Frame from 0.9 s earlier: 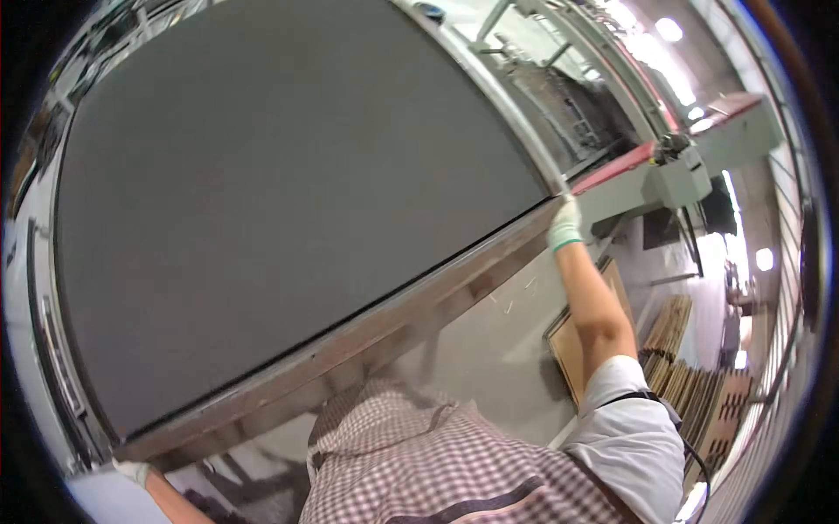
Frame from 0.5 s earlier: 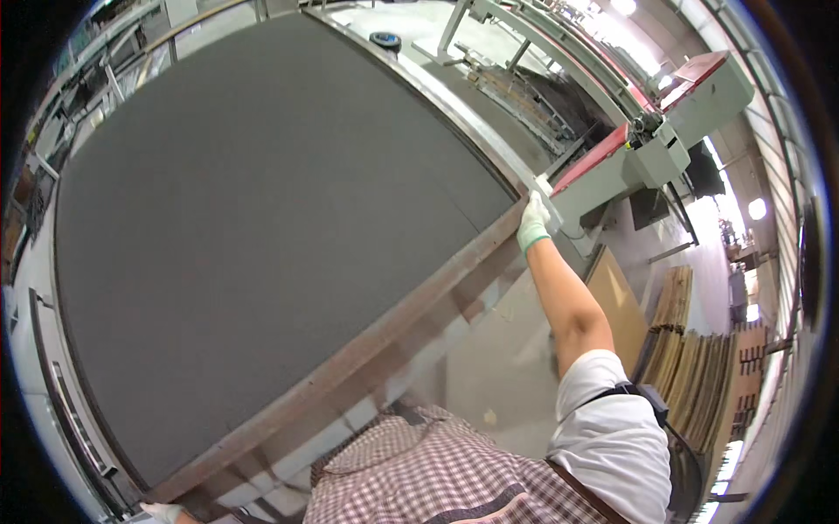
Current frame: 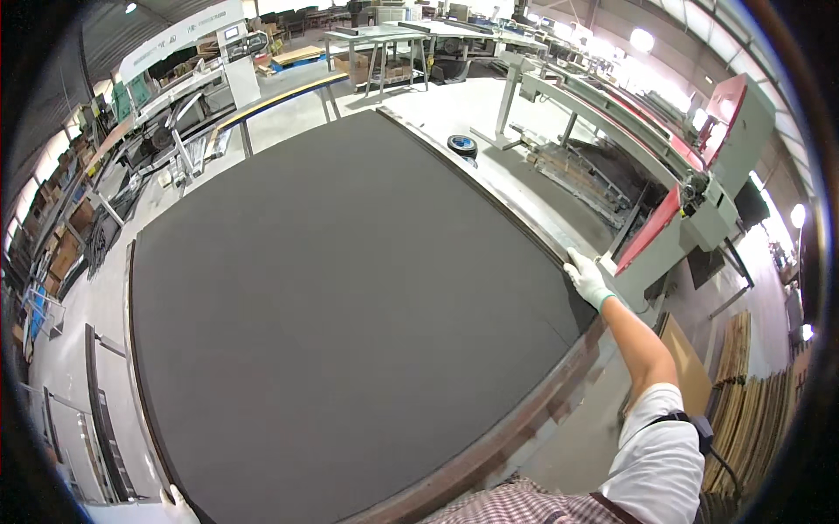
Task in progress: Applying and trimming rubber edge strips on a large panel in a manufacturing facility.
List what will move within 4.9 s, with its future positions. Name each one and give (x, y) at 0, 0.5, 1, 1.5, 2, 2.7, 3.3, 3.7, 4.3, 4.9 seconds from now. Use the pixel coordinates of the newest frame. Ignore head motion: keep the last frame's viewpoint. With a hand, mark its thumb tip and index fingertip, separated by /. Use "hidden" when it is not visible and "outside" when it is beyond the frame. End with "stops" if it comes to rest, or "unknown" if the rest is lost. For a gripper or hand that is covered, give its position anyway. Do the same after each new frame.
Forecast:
long rusty metal bar: (505, 443) (505, 443) (505, 443) (504, 475) (493, 482) (425, 475) (467, 508) (519, 449) hidden hidden
long metal side bar: (475, 179) (435, 150) (466, 174) (490, 194) stops
long metal side bar: (138, 380) (130, 330) (129, 362) (126, 385) stops
left hand: (168, 485)/(158, 486) (149, 437)/(144, 440) (150, 441)/(147, 444) (160, 493)/(163, 492) outside outside outside (400, 493)/(404, 479) (515, 465)/(506, 471) (615, 265)/(603, 272)
right hand: (563, 265)/(566, 249) (509, 224)/(519, 207) (552, 257)/(562, 243) (614, 317)/(615, 321) (624, 305)/(616, 308) (609, 271)/(596, 277) (633, 311)/(623, 311) (629, 372)/(620, 374) (531, 421)/(522, 421) (577, 243)/(572, 246)

